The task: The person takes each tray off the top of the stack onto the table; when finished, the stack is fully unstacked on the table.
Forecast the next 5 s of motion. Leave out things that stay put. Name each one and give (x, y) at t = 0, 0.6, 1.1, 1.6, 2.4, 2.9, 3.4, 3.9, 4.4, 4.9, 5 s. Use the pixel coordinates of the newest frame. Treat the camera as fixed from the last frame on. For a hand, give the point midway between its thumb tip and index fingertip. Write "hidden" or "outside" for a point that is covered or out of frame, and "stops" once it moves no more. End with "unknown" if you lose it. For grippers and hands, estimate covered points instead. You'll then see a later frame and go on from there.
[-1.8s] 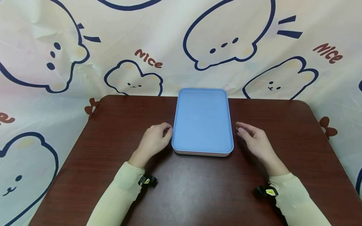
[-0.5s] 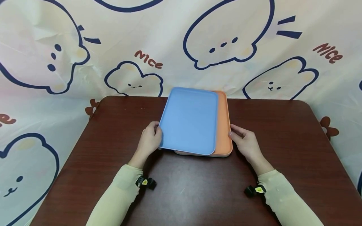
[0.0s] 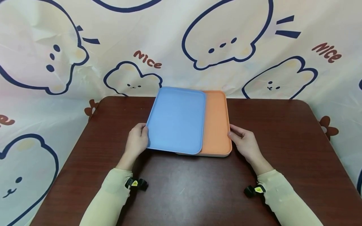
blue tray: (178, 119) (152, 118) (138, 121) (126, 122) stops
orange tray: (214, 122) (214, 122) (214, 122) (214, 122) (214, 122) (214, 122) (214, 122) (214, 122) (202, 121) stops
left hand: (142, 125) (118, 130) (104, 132) (91, 134) (90, 136) (118, 126) (146, 127) (165, 130) (172, 130) stops

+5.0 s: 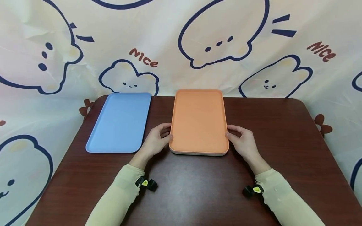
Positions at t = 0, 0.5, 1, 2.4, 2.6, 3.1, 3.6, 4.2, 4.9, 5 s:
orange tray: (199, 121) (188, 120) (175, 120) (171, 119) (172, 119) (180, 121) (191, 124) (208, 127) (228, 123) (229, 122)
left hand: (169, 129) (157, 129) (142, 128) (139, 126) (140, 127) stops
right hand: (222, 130) (210, 129) (197, 129) (193, 128) (195, 126) (203, 124) (215, 126) (232, 130) (252, 130) (254, 130)

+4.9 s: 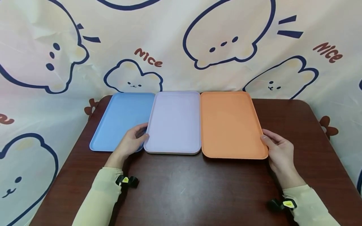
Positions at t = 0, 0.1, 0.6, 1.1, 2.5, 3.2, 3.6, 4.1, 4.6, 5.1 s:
right hand: (257, 131) (258, 131) (253, 131) (252, 133) (215, 128) (200, 129) (196, 129) (196, 130) (197, 128) (197, 126)

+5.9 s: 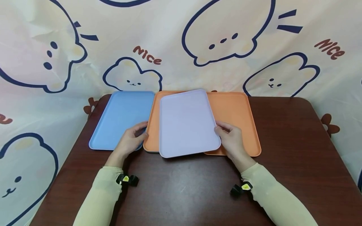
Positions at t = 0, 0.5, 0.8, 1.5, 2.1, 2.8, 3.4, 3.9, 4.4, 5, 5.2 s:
lavender tray: (188, 122) (201, 123) (209, 124) (238, 122) (267, 121) (284, 123) (288, 124) (286, 125) stops
right hand: (212, 124) (225, 127) (234, 128) (265, 129) (295, 130) (315, 131) (318, 131) (317, 133) (303, 123) (247, 117) (233, 117)

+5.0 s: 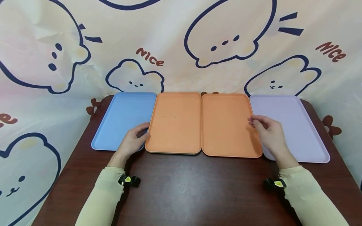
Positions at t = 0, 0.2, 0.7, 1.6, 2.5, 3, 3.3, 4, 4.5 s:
orange tray: (175, 122) (175, 122) (175, 122) (175, 121) (185, 120) (201, 127) (206, 140) (207, 188) (205, 192)
right hand: (249, 118) (235, 118) (211, 120) (197, 123) (208, 119) (222, 118) (226, 123) (214, 154) (210, 160)

